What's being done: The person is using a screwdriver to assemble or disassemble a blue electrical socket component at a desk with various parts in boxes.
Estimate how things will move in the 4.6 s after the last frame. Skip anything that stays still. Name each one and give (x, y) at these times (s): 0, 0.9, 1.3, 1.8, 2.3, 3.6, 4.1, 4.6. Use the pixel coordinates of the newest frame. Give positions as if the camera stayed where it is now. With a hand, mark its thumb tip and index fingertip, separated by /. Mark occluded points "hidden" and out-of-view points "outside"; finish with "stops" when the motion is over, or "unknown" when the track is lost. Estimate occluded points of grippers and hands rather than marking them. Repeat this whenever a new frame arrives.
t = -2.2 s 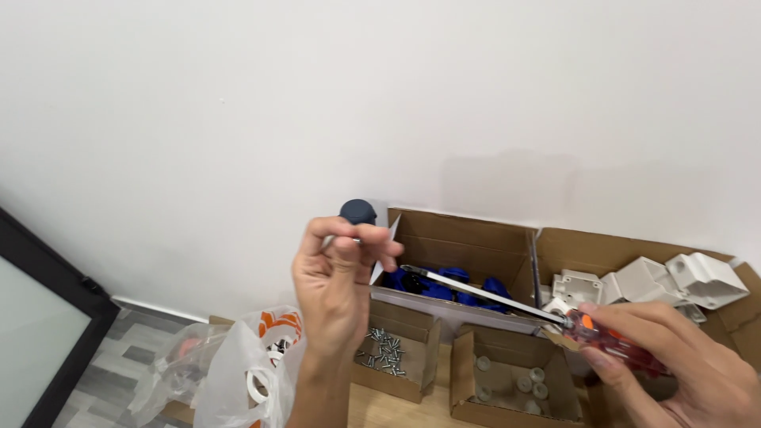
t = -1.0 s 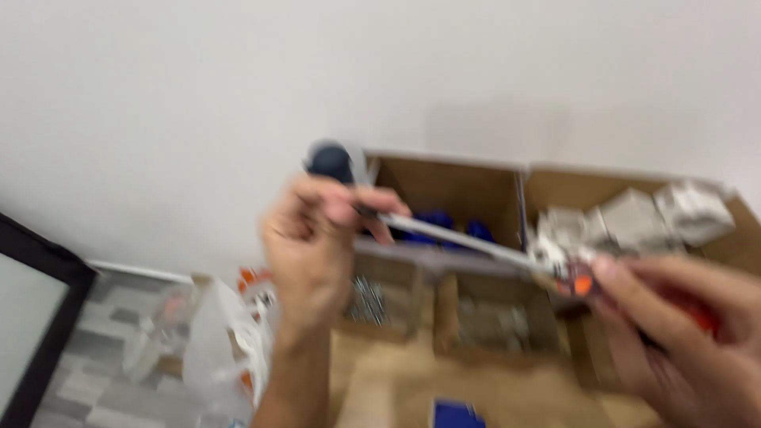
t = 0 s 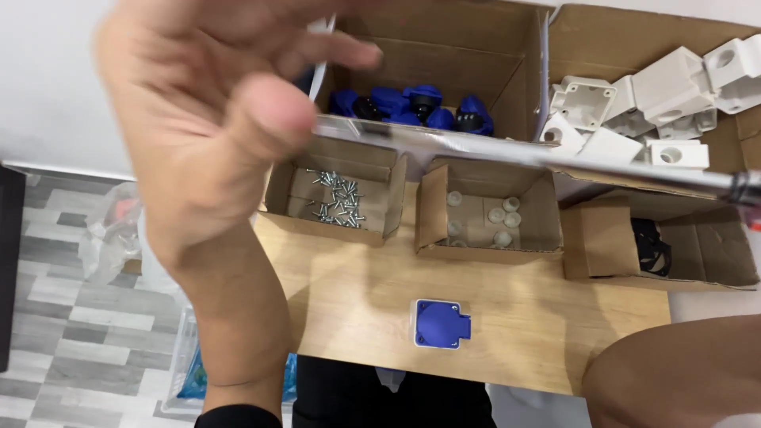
orange-handled screwdriver: (702, 182) (467, 269) (469, 271) (477, 283) (619, 264) (609, 240) stops
blue socket with white housing: (440, 323) (440, 323) (440, 323) (440, 323) (526, 305) (521, 302) stops
small silver screw: (328, 169) (421, 287) hidden hidden hidden (574, 267) (568, 267) (566, 268)
left hand: (294, 96)/outside (373, 112)/(371, 66) (423, 139)/(433, 114) (446, 390)/(427, 306) (514, 342)/(520, 275) (506, 337)/(492, 279) stops
right hand: (718, 241)/(706, 244) (494, 301)/(492, 234) (518, 279)/(472, 260) (489, 284)/(466, 251) (649, 269)/(637, 226) (620, 247)/(634, 193) (619, 243)/(612, 199) (631, 246)/(612, 179)

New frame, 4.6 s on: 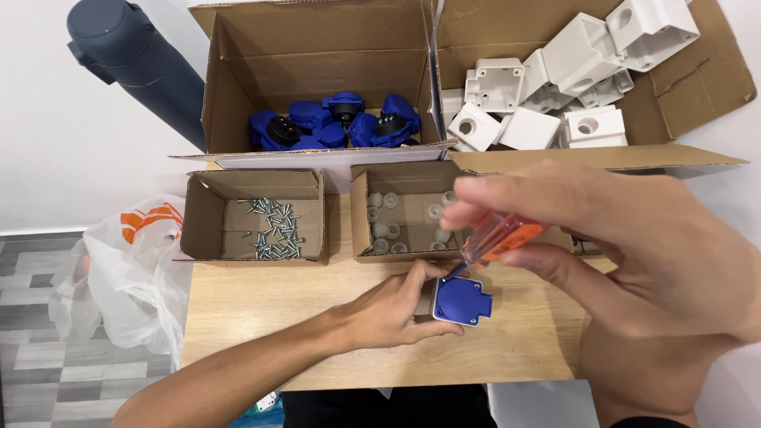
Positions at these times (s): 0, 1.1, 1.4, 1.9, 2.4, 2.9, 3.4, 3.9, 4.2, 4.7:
orange-handled screwdriver: (482, 247) (495, 257) (495, 252) (478, 262) (480, 273) (473, 260) (487, 251) (482, 264) (487, 271) (524, 269)
right hand: (512, 244)/(467, 184) (534, 252)/(479, 195) (470, 273)/(480, 213) (479, 278)/(483, 227) (502, 274)/(476, 237) (506, 253)/(455, 218) (518, 257)/(474, 187) (488, 291)/(465, 206) (519, 280)/(483, 231) (572, 272)/(477, 273)

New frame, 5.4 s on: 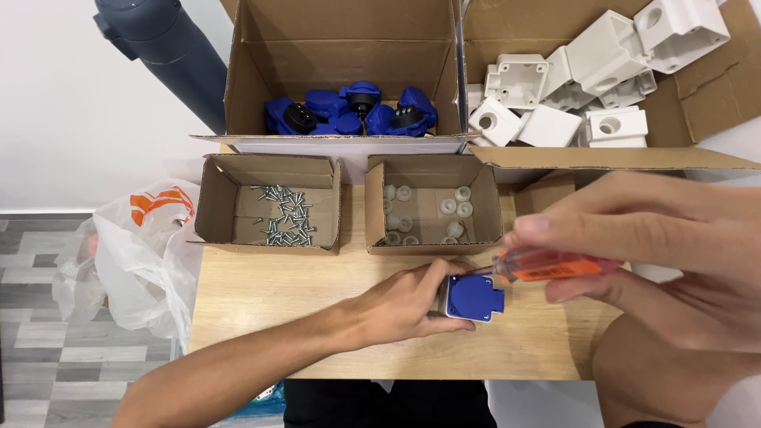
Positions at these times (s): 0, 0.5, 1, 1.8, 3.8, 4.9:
orange-handled screwdriver: (518, 265) (507, 266) (506, 253) (509, 261) (551, 259) hidden
right hand: (562, 278)/(527, 231) (581, 258)/(514, 235) (534, 265)/(503, 209) (526, 265)/(546, 213) (633, 274)/(613, 187) unknown

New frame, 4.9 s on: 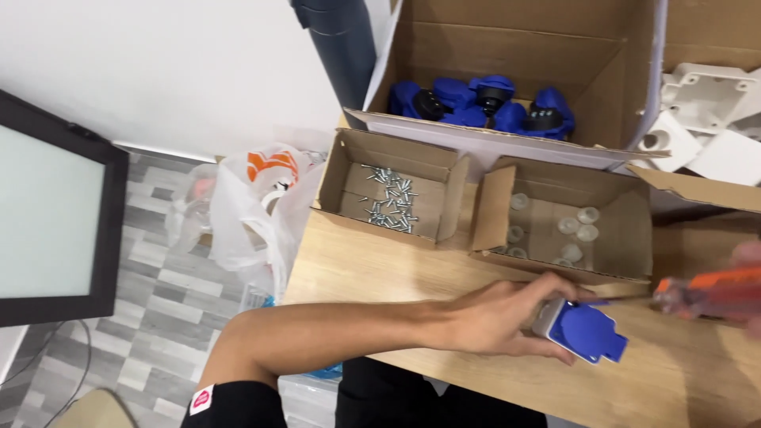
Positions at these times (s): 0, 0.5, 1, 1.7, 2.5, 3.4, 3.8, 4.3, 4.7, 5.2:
orange-handled screwdriver: hidden hidden (655, 289) (666, 276) (757, 238) (492, 210) (585, 192) outside outside outside
blue socket with white housing: (583, 331) (587, 334) (582, 335) (594, 333) (593, 350) (584, 341) (592, 347) (598, 361) stops
small silver screw: hidden hidden (566, 304) (577, 293) hidden hidden hidden hidden hidden hidden
small silver screw: hidden hidden hidden hidden hidden hidden (443, 174) (547, 89) (582, 142) (479, 29)
left hand: (563, 366)/(574, 294) (569, 366)/(583, 300) (564, 367)/(579, 297) (575, 371)/(583, 295) (575, 377)/(586, 322) (569, 369)/(582, 305) (589, 388)/(603, 331) (584, 84)/(635, 5) (652, 206)/(720, 172) (476, 55)/(503, 5)

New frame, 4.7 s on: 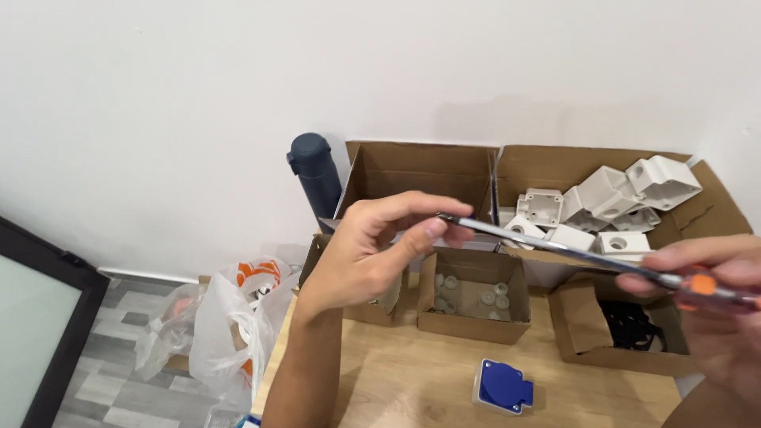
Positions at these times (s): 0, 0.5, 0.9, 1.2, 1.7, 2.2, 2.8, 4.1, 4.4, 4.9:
orange-handled screwdriver: (660, 279) (559, 270) (539, 268) (537, 276) (580, 310) (615, 331) (708, 426) (611, 415) (598, 408) (577, 399)
small silver screw: (439, 215) (369, 166) (339, 173) (343, 176) hidden hidden (534, 399) outside (521, 422) (516, 413)
left hand: (440, 226)/(466, 213) (369, 175)/(377, 158) (322, 173)/(334, 162) (326, 177)/(338, 164) (388, 187)/(385, 183) (355, 182)/(372, 169) (570, 362)/(595, 354) (511, 426)/(539, 385) outside/(523, 388) (517, 420)/(521, 392)
right hand: (740, 295)/(698, 264) (637, 346)/(637, 303) (597, 325)/(596, 302) (590, 340)/(586, 311) (634, 412)/(638, 322) (646, 351)/(643, 332) outside (630, 427)/(695, 382) (616, 422)/(667, 377) (592, 416)/(625, 373)

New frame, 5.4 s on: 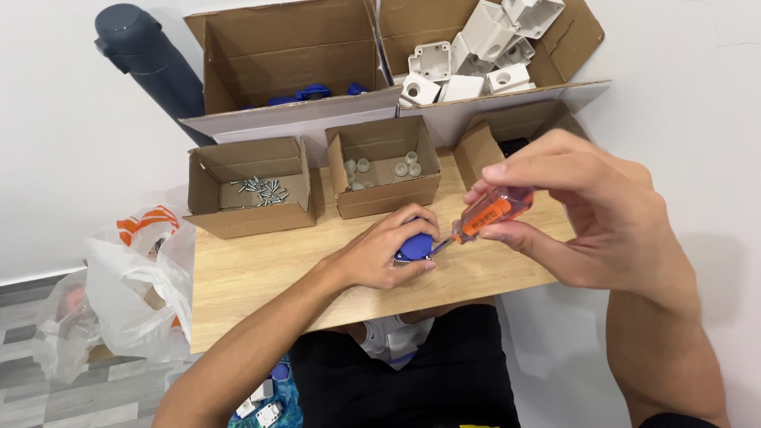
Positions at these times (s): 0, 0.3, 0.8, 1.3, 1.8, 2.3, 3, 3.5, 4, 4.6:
orange-handled screwdriver: (470, 225) (471, 222) (473, 218) (467, 228) (468, 228) (466, 213) (469, 213) (470, 206) (466, 209) (465, 214)
right hand: (486, 225)/(495, 171) (462, 227)/(472, 170) (461, 219)/(472, 165) (480, 231)/(467, 174) (500, 231)/(458, 162) (491, 194)/(473, 131) (456, 211)/(466, 165) (457, 189)/(473, 149) (475, 198)/(470, 156) (467, 203)/(476, 162)

